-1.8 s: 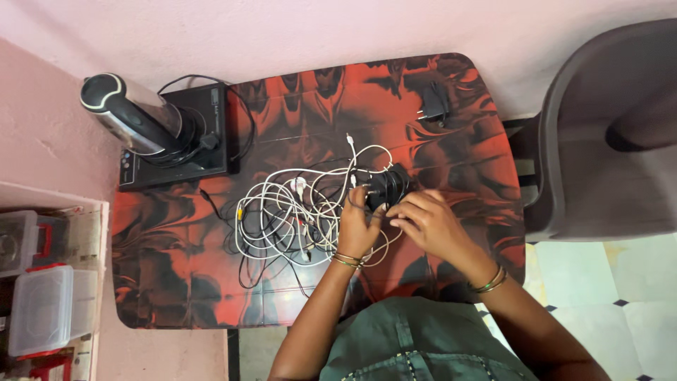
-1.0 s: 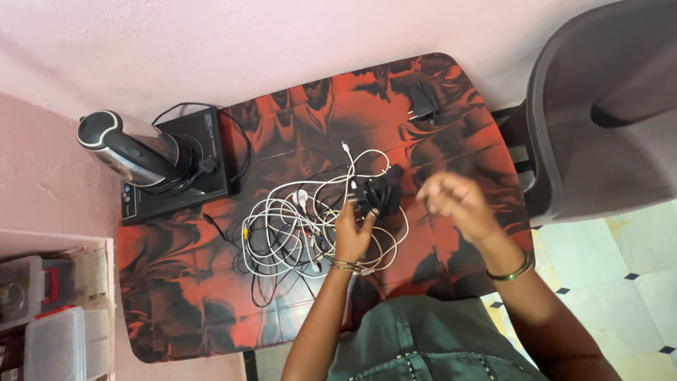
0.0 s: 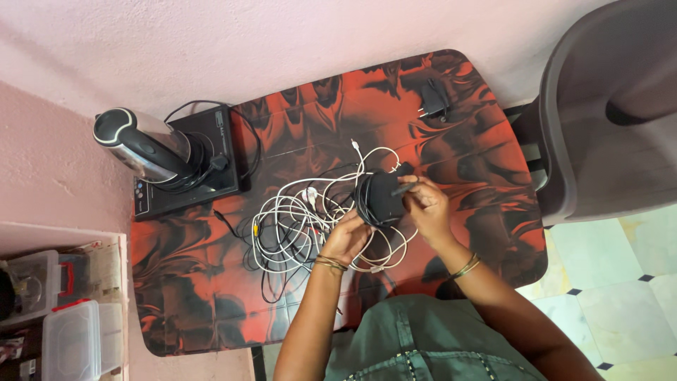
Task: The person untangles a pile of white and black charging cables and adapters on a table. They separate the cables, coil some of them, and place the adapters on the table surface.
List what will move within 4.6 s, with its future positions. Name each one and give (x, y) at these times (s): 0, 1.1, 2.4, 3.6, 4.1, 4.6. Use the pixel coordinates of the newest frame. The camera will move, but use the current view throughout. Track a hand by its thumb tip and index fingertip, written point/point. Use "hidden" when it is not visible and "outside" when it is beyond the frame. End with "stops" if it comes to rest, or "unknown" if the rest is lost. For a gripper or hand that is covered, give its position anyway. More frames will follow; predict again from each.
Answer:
large black adapter with wrapped cord: (381, 198) (367, 203) (395, 84) stops
left hand: (365, 213)/(375, 206) (373, 219)/(354, 206) (375, 146)/(374, 147) (329, 195)/(333, 193) (298, 235)/(301, 233) (275, 264)/(278, 260)
right hand: (406, 196)/(402, 187) (383, 205)/(384, 187) (395, 97)/(392, 64) (400, 115)/(412, 83) (406, 181)/(409, 162) (400, 187)/(398, 164)

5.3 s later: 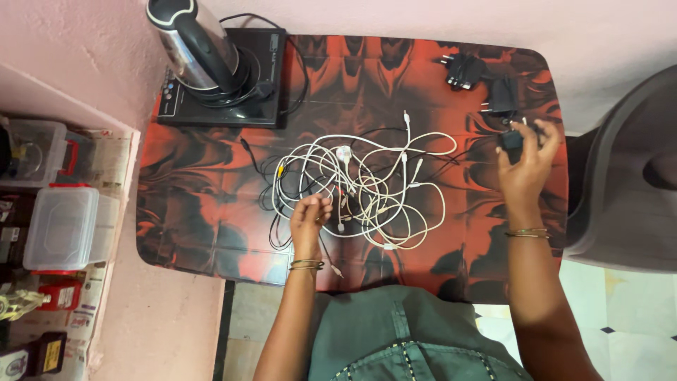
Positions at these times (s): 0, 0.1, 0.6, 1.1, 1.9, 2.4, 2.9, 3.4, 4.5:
small black adapter with thin cord: (512, 142) (536, 133) outside outside hidden hidden (439, 293) (395, 369) (429, 251)
left hand: (315, 202)/(319, 198) (349, 195)/(351, 190) (489, 179)/(479, 167) (523, 191)/(514, 189) (535, 193)/(532, 191) (441, 217)/(439, 223) (383, 309)/(398, 307) (291, 376)/(297, 369) (359, 339)/(357, 326)
right hand: (498, 150)/(514, 127) (519, 144)/(538, 125) (664, 179)/outside outside outside unknown

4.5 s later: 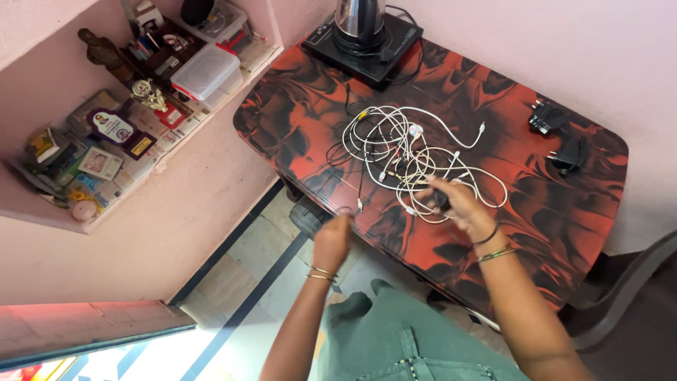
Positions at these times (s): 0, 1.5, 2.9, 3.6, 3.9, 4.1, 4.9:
small black adapter with thin cord: (441, 199) (466, 224) (470, 220) (394, 233) (410, 218) (387, 228) (376, 217)
left hand: (345, 227)/(350, 218) (287, 170)/(295, 165) (363, 202)/(383, 198) (387, 222)/(404, 228) (336, 178)/(355, 157) (336, 170)/(345, 166) (355, 202)/(386, 197)
right hand: (433, 181)/(432, 194) (453, 228)/(465, 192) (383, 204)/(381, 202) (410, 199)/(412, 201) (405, 199)/(404, 210) (380, 222)/(379, 222) (388, 211)/(382, 205)

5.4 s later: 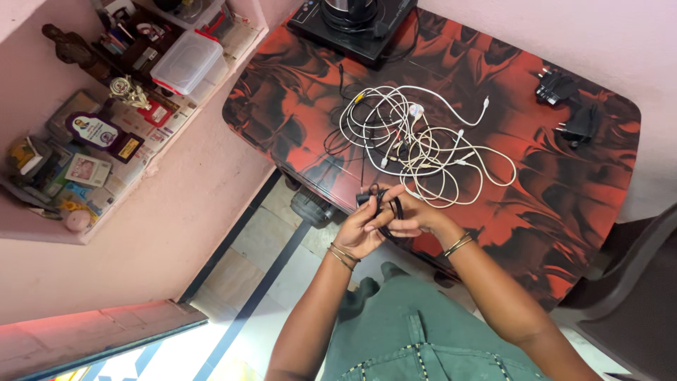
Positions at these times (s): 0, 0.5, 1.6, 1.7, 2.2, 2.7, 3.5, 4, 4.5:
small black adapter with thin cord: (376, 202) (384, 187) (376, 190) (377, 190) (370, 189) (365, 185) (369, 192) (403, 209) (444, 168)
left hand: (369, 196)/(401, 189) (360, 191)/(375, 202) (355, 176)/(364, 188) (357, 175)/(364, 185) (350, 176)/(356, 183) (349, 171)/(354, 178) (350, 174)/(357, 186) (363, 164)/(369, 177) (423, 162)/(430, 174)
right hand: (387, 220)/(370, 195) (394, 194)/(384, 179) (384, 181)/(378, 178) (385, 181)/(378, 178) (372, 193)/(382, 179) (375, 197)/(382, 182) (382, 195)/(387, 192) (409, 217)/(415, 205) (457, 179)/(460, 174)

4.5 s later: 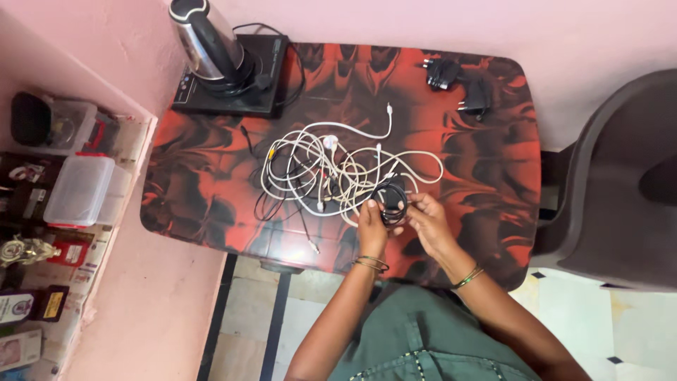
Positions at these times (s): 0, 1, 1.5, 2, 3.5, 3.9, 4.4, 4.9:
small black adapter with thin cord: (390, 199) (440, 172) (443, 165) (429, 159) (456, 126) (458, 119) (451, 120) (451, 120)
left hand: (370, 201)/(381, 208) (433, 159)/(433, 159) (435, 151)/(437, 152) (419, 145)/(418, 150) (430, 114)/(426, 118) (430, 109)/(426, 109) (406, 138)/(404, 138) (361, 196)/(361, 194)
right hand: (407, 205)/(407, 199) (456, 174)/(452, 172) (455, 172)/(454, 173) (426, 161)/(434, 155) (453, 116)/(461, 110) (457, 106)/(466, 100) (450, 122)/(466, 107) (405, 163)/(403, 150)

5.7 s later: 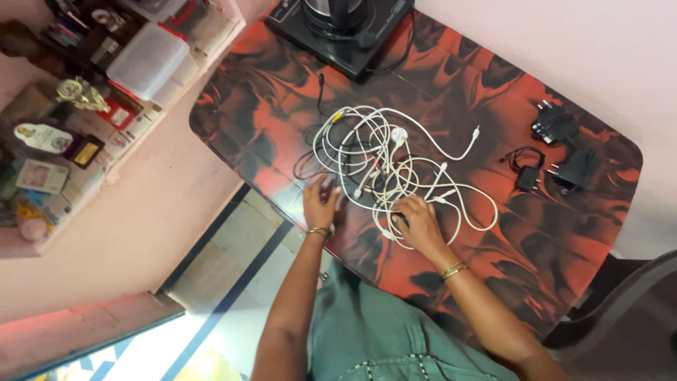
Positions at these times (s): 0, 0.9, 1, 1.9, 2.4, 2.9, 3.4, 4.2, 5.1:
tangle of white cables: (391, 175) (390, 168) (388, 168) (381, 176) (384, 179) (400, 180) (397, 177) (346, 203) (346, 203)
black cable with red and yellow plugs: (320, 161) (256, 144) (248, 142) (260, 180) (323, 159) (333, 161) (266, 147) (292, 144) (319, 142)
left hand: (335, 191)/(326, 181) (145, 134)/(167, 135) (116, 131)/(140, 132) (151, 173)/(176, 176) (315, 174)/(293, 154) (325, 147)/(322, 152) (207, 127)/(219, 137) (232, 130)/(246, 141) (308, 161)/(311, 165)
right hand: (396, 219)/(395, 210) (382, 211)/(387, 204) (383, 213)/(389, 205) (316, 170)/(318, 162) (360, 153)/(357, 148) (395, 151)/(392, 147) (419, 154)/(415, 151) (314, 145)/(312, 140) (272, 127)/(289, 104)

